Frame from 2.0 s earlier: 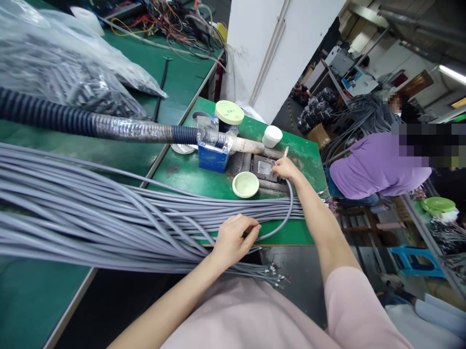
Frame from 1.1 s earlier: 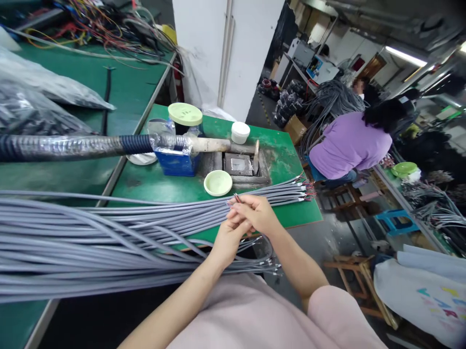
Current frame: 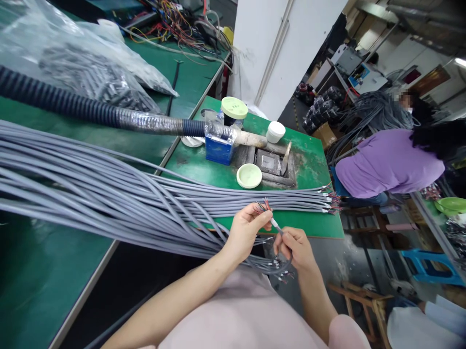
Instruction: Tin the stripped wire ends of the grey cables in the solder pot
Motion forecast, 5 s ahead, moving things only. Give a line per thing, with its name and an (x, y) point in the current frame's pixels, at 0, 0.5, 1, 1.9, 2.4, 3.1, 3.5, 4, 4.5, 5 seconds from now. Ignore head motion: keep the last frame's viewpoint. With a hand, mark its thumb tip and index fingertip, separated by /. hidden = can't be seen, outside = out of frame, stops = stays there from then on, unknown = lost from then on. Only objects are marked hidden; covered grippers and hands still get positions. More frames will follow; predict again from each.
grey cable with stripped wire ends: (279, 230) (278, 230) (278, 230) (278, 230) (277, 229) (278, 252) (275, 244) (278, 239) (283, 218) (284, 215)
left hand: (272, 212)/(270, 214) (272, 213)/(267, 216) (267, 210)/(264, 212) (266, 212)/(264, 213) (264, 212)/(262, 211) (269, 215)/(266, 215) (260, 201)/(259, 204) (256, 195)/(256, 197) (248, 209)/(253, 206) (248, 209)/(253, 208)
right hand: (283, 233)/(276, 246) (283, 234)/(276, 247) (282, 232)/(276, 246) (284, 233)/(278, 247) (281, 230)/(277, 246) (269, 220)/(265, 210) (268, 205)/(264, 207) (263, 191)/(262, 196) (250, 173)/(251, 175) (254, 170)/(256, 172)

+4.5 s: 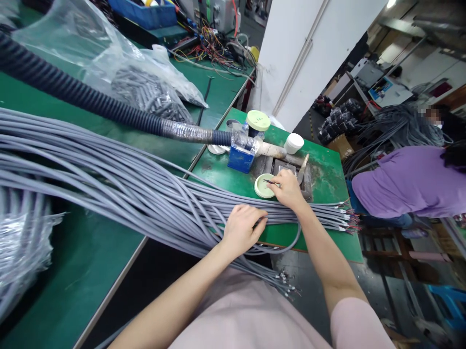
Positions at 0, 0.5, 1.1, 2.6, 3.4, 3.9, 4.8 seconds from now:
grey cable with stripped wire ends: (299, 233) (300, 229) (302, 224) (281, 263) (284, 254) (282, 254) hidden
left hand: (265, 220)/(269, 217) (265, 220)/(269, 219) (263, 219)/(265, 218) (282, 236)/(284, 246) (281, 238)/(285, 244) (280, 239)/(278, 242) (277, 239)/(276, 226)
right hand: (267, 184)/(268, 185) (272, 180)/(273, 183) (294, 173)/(295, 177) (279, 246)/(283, 218) (282, 253)/(286, 225) (281, 254)/(285, 226) (307, 245)/(304, 238)

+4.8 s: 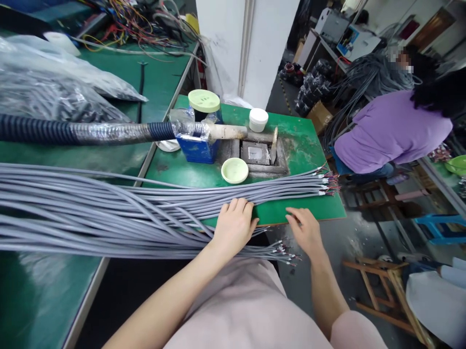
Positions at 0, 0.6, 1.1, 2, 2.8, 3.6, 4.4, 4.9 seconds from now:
grey cable with stripped wire ends: hidden (276, 212) (281, 238) (282, 225) (273, 265) (275, 248) (274, 227) (280, 213)
left hand: (256, 219)/(253, 207) (265, 232)/(258, 235) (245, 278)/(244, 281) (266, 246)/(273, 233) (267, 221)/(265, 223) (262, 215)/(260, 218) (249, 211)/(249, 214) (245, 213)/(240, 217)
right hand: (288, 216)/(285, 210) (288, 193)/(290, 191) (290, 192)/(290, 192) (290, 247)/(283, 257) (268, 236)/(266, 247) (264, 222)/(262, 209) (250, 185)/(252, 194) (235, 168)/(240, 171)

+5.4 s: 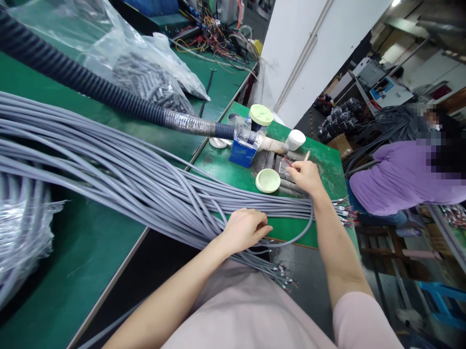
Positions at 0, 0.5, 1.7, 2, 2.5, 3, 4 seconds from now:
grey cable with stripped wire ends: (309, 222) (307, 213) (311, 248) (304, 263) (299, 261) (290, 284) (281, 275)
left hand: (271, 226)/(265, 228) (271, 223)/(265, 225) (282, 225)/(280, 216) (290, 223)/(287, 220) (290, 226)/(288, 218) (296, 256)/(300, 259) (283, 242)/(287, 244)
right hand: (286, 169)/(290, 176) (293, 167)/(295, 172) (298, 206)/(298, 215) (292, 220)/(292, 229) (297, 232)/(295, 216) (304, 238)/(290, 234) (287, 225)/(285, 227)

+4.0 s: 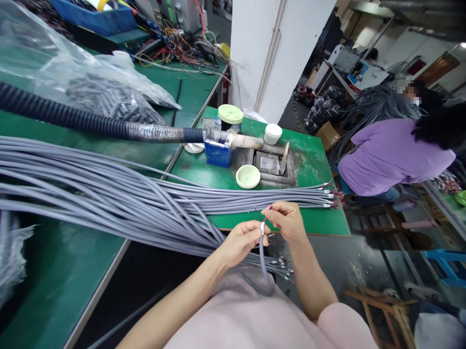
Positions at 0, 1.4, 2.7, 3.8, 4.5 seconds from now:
grey cable with stripped wire ends: (262, 260) (307, 195) (309, 176) (306, 176) (274, 269)
left hand: (262, 229)/(269, 231) (228, 205)/(233, 199) (231, 205)/(234, 200) (231, 205)/(234, 200) (259, 218)/(258, 239)
right hand: (264, 212)/(263, 215) (273, 167)/(266, 166) (282, 148)/(277, 151) (284, 149)/(280, 152) (268, 252)/(254, 248)

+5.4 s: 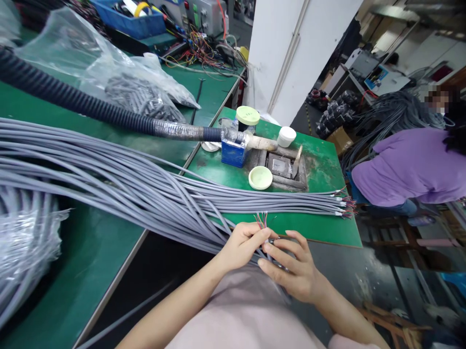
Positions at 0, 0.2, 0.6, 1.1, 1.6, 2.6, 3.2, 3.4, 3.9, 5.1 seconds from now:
grey cable with stripped wire ends: (277, 281) (278, 281) (308, 279) (303, 216) hidden hidden hidden hidden hidden hidden
grey cable with stripped wire ends: hidden hidden hidden (282, 264) (314, 243) (296, 266) (292, 265) (291, 266) (288, 265) (290, 254)
left hand: (271, 230)/(277, 242) (271, 230)/(278, 241) (275, 233)/(279, 233) (272, 222)/(270, 218) (274, 243)/(269, 246) (284, 221)/(283, 218) (281, 213)/(279, 209) (282, 213)/(276, 210) (275, 212)/(273, 214) (268, 212)/(265, 212)
right hand: (274, 267)/(261, 266) (274, 267)/(260, 265) (310, 262)/(296, 254) (301, 275)/(293, 269) (343, 230)/(332, 223) (289, 240)/(279, 245) (284, 237)/(274, 244) (282, 237)/(273, 243) (281, 231)/(269, 235) (272, 199)/(271, 207)

